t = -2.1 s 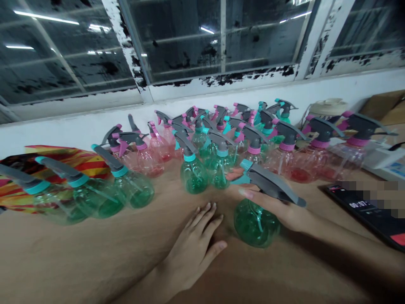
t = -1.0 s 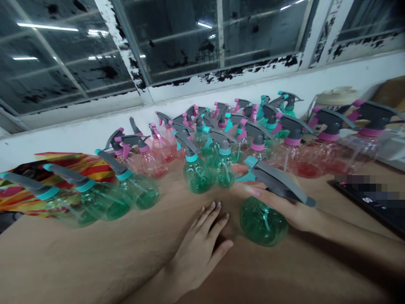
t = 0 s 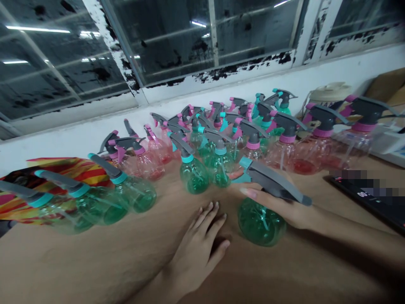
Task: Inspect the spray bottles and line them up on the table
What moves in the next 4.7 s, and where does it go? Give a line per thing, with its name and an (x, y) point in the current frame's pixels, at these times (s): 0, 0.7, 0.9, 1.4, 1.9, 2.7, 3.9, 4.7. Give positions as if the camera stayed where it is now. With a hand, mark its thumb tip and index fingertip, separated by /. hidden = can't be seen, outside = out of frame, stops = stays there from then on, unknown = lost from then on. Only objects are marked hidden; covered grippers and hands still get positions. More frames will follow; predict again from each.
green spray bottle: (262, 211) (265, 209) (267, 208) (265, 208) (262, 207) hidden (138, 202) (142, 195)
right hand: (244, 194)/(235, 181) (249, 188)/(248, 191) (249, 183)/(254, 191) unknown

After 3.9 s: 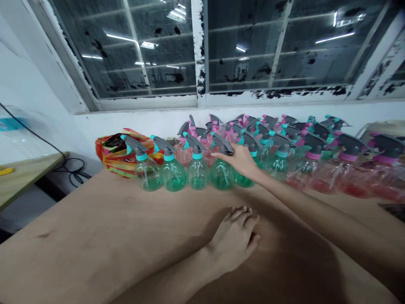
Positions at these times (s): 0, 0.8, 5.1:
green spray bottle: (245, 170) (245, 170) (321, 203)
left hand: (259, 237)/(260, 221) (258, 237)/(260, 217) (287, 231)/(285, 210)
right hand: (214, 153)/(224, 157) (248, 157)/(252, 143) (316, 173)/(308, 173)

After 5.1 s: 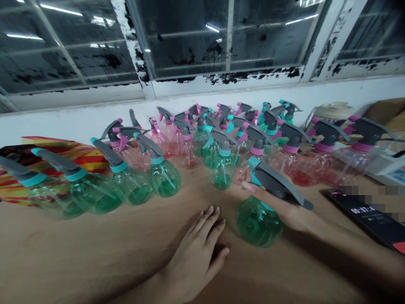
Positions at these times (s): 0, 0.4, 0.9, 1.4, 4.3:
right hand: (245, 187)/(240, 185) (246, 189)/(240, 165) unknown

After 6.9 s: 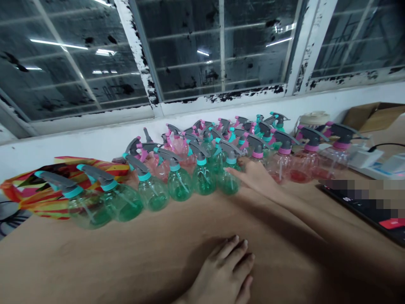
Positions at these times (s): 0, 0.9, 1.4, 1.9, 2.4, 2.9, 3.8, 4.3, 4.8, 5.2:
green spray bottle: (230, 173) (250, 195) (263, 194) stops
left hand: (255, 282)/(255, 259) (241, 261)/(248, 248) (232, 249)/(235, 224) stops
right hand: (227, 168)/(235, 166) (239, 174)/(235, 166) (250, 176)/(244, 170) unknown

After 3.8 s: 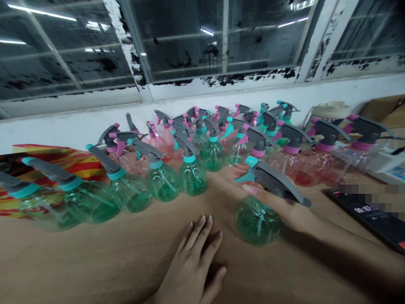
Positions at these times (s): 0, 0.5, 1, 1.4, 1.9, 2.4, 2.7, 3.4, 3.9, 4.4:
green spray bottle: (259, 210) (259, 211) (259, 211) (258, 211) (262, 214) (259, 211) (259, 211) (259, 214) (260, 216) (243, 204)
right hand: (245, 190)/(235, 174) (246, 191)/(244, 189) (246, 191)/(234, 180) (245, 192)/(233, 179) (247, 191)/(246, 190) (245, 190)/(231, 174) (246, 189)/(232, 174) unknown

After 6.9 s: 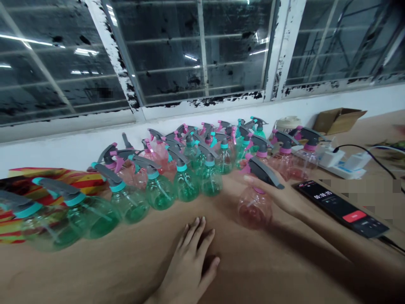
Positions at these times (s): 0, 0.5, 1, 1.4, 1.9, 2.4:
pink spray bottle: (255, 202) (245, 199) (236, 197) (235, 194) (236, 194) (239, 197)

